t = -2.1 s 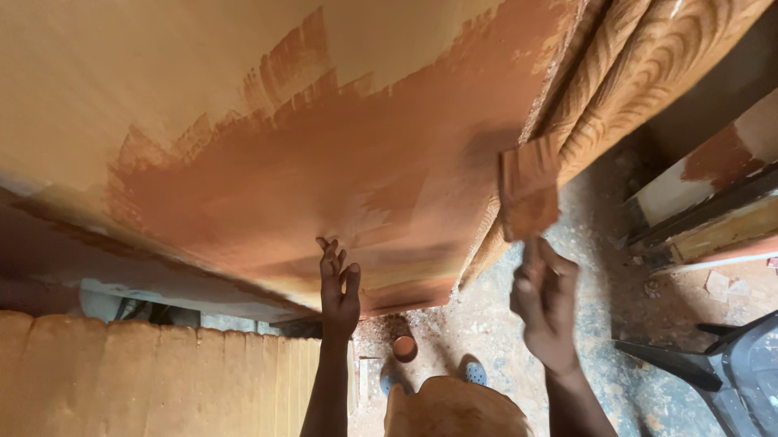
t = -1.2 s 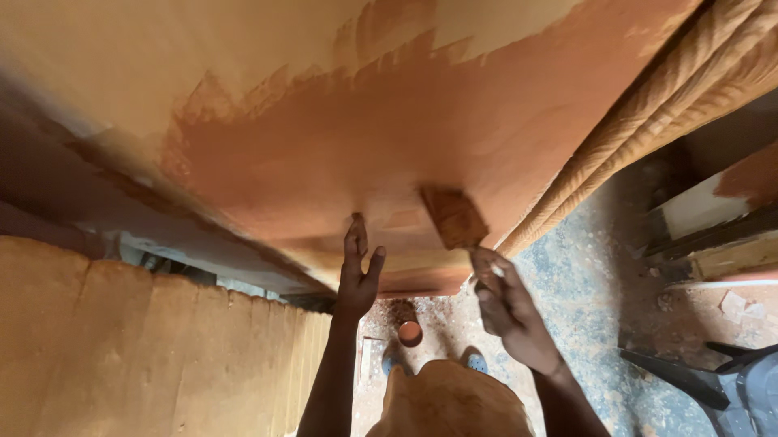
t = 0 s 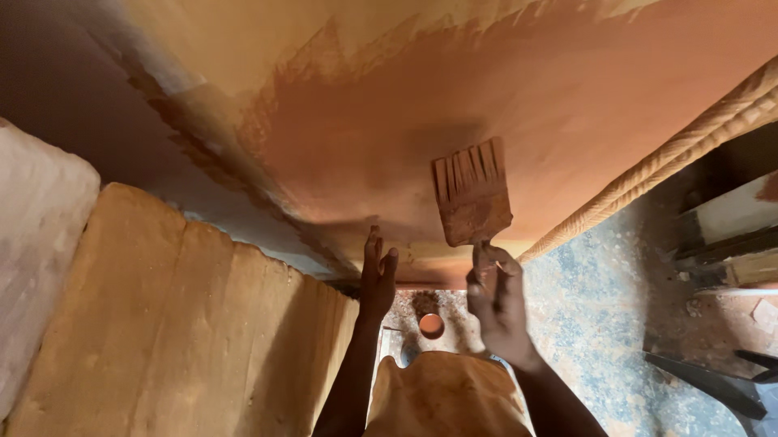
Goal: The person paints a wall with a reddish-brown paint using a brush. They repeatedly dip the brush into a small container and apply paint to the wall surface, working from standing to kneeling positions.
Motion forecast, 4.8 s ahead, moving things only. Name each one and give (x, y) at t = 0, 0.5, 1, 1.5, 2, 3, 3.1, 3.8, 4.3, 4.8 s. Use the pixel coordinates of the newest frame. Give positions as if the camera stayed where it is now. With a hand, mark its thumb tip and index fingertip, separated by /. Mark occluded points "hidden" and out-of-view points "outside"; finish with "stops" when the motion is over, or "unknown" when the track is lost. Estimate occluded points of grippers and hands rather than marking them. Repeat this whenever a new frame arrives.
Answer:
wide flat paintbrush: (477, 220) (457, 279) (571, 328) (512, 302) (449, 274) (426, 326) (426, 326) (426, 317) (433, 322) (534, 297)
left hand: (392, 252)/(375, 229) (390, 266)/(369, 247) (405, 279)/(380, 264) (407, 296)/(384, 280) (427, 321)/(403, 290) (413, 298)/(395, 280) (414, 298)/(398, 280) (411, 295)/(394, 276) (405, 305)/(390, 285) (414, 282)/(403, 261)
right hand: (475, 288)/(487, 251) (455, 301)/(457, 277) (570, 335)/(551, 310) (510, 309)/(516, 304) (460, 313)/(464, 290) (437, 338)/(432, 325) (433, 334)/(430, 322) (434, 328)/(434, 328) (451, 342)/(445, 331) (536, 331)/(534, 313)

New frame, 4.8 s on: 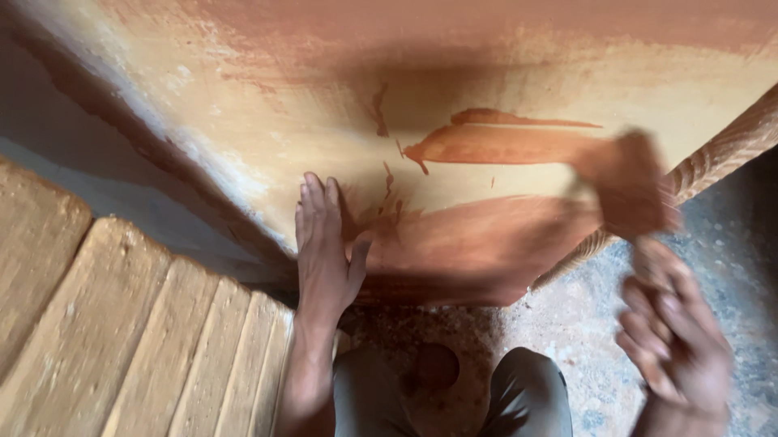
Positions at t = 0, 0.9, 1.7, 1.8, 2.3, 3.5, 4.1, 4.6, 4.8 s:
wide flat paintbrush: (639, 212) (441, 230) (389, 280) (399, 275) (655, 181) (586, 245) (685, 206) (505, 289) (504, 296)
left hand: (366, 234)/(326, 180) (342, 226)/(327, 178) (358, 234)/(324, 183) (356, 232)/(321, 181) (362, 234)/(325, 182) (368, 232)/(332, 180) (369, 233)/(332, 180) (376, 232)/(337, 180) (376, 233)/(339, 180)
right hand: (667, 296)/(647, 253) (494, 284)/(475, 259) (422, 329)/(415, 297) (431, 327)/(422, 293) (606, 295)/(638, 252) (573, 291)/(576, 279) (691, 284)/(687, 248) (517, 327)/(518, 309) (519, 334)/(518, 320)

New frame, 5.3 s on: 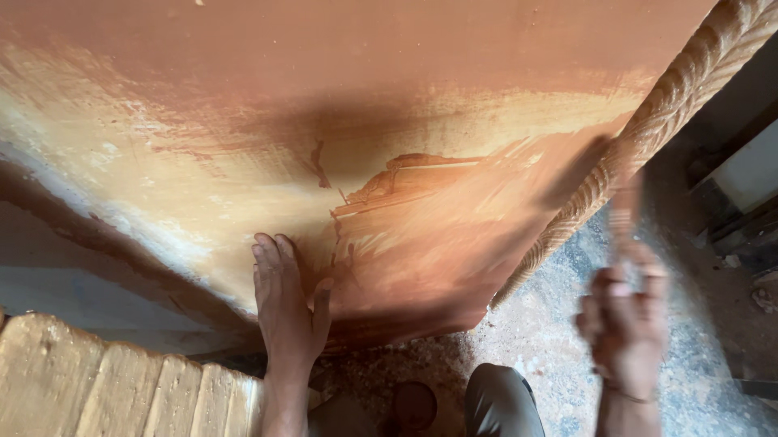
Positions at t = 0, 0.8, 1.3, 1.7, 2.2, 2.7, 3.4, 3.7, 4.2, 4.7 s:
wide flat paintbrush: (622, 212) (521, 251) (400, 305) (398, 291) (488, 215) (368, 330) (429, 208) (357, 328) (563, 221) (367, 346)
right hand: (616, 276)/(618, 254) (545, 316)/(543, 281) (420, 347)/(414, 331) (430, 336)/(417, 315) (492, 318)/(492, 272) (392, 362)/(380, 337) (430, 301)/(437, 245) (394, 370)/(374, 335) (554, 325)/(563, 276) (395, 376)/(386, 343)

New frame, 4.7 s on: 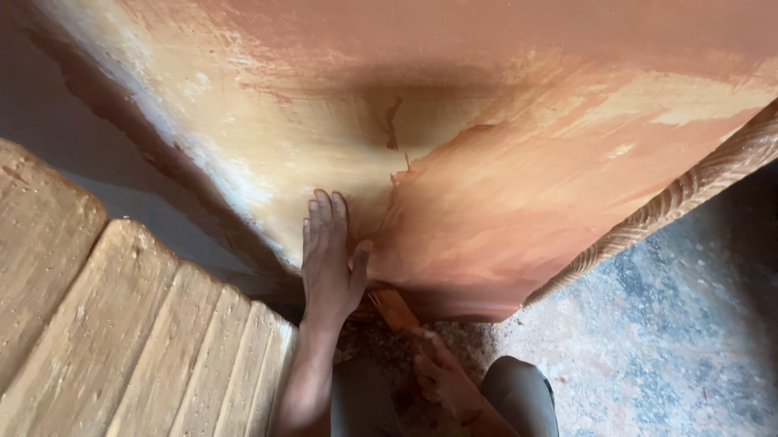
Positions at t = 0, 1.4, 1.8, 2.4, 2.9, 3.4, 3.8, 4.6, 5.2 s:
wide flat paintbrush: (400, 318) (558, 292) (442, 296) (634, 284) (401, 304) (718, 266) (413, 278) (512, 217) outside
right hand: (424, 351)/(418, 319) (570, 350)/(562, 326) (459, 333)/(451, 311) (633, 340)/(628, 334) (441, 342)/(421, 322) (690, 328)/(690, 294) (465, 338)/(455, 322) (522, 283)/(516, 255) (761, 302)/(756, 266)

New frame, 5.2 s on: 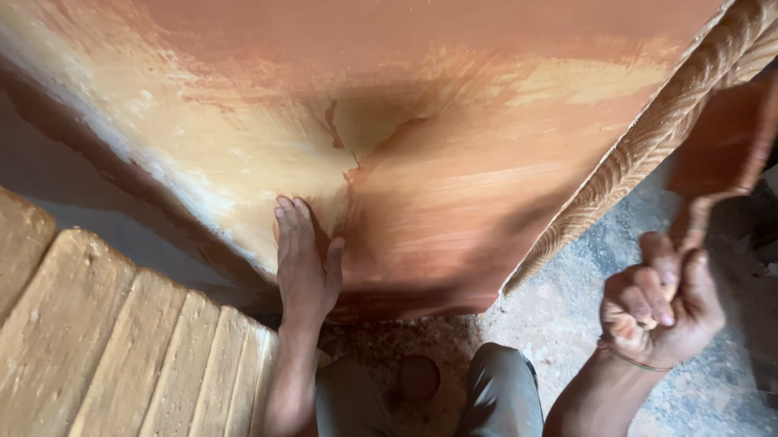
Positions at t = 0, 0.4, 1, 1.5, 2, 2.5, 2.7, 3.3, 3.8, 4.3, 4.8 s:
wide flat paintbrush: (712, 170) (450, 234) (617, 222) (499, 284) (639, 215) (470, 307) (476, 273) (439, 288) (457, 239) (402, 293) (396, 268)
left hand: (338, 240)/(293, 199) (341, 240)/(294, 200) (349, 243)/(304, 204) (348, 250)/(310, 209) (353, 251)/(312, 209) (353, 252)/(315, 210) (354, 253)/(315, 211) (352, 252)/(314, 213) (352, 250)/(320, 213) (340, 287)/(321, 267) (347, 290)/(338, 267)
right hand: (696, 262)/(688, 229) (461, 295)/(465, 279) (626, 302)/(624, 265) (502, 323)/(512, 306) (627, 286)/(641, 260) (472, 334)/(479, 317) (487, 313)/(491, 288) (447, 324)/(452, 305) (470, 303)/(467, 270) (416, 325)/(421, 308) (410, 313)/(412, 293)

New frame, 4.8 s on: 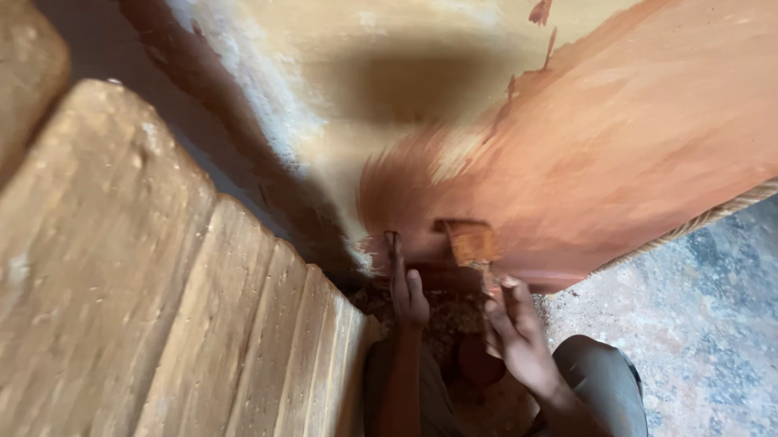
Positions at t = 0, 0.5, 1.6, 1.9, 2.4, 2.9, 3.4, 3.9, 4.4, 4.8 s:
wide flat paintbrush: (474, 249) (464, 281) (434, 288) (431, 253) (496, 297) (485, 349) (488, 343) (496, 347) stops
left hand: (409, 267)/(398, 238) (411, 266)/(396, 236) (378, 267)/(364, 241) (376, 266)/(361, 242) (430, 264)/(413, 238) (471, 327)/(467, 298) (465, 322)/(460, 293) (460, 312)/(452, 286) stops
right hand: (489, 306)/(491, 282) (465, 318)/(469, 310) (444, 322)/(443, 297) (454, 293)/(449, 289) (532, 338)/(523, 305) (500, 369)/(489, 350) (511, 357)/(499, 342) (537, 356)/(525, 348) (527, 353)/(517, 340) (523, 349)/(514, 338)

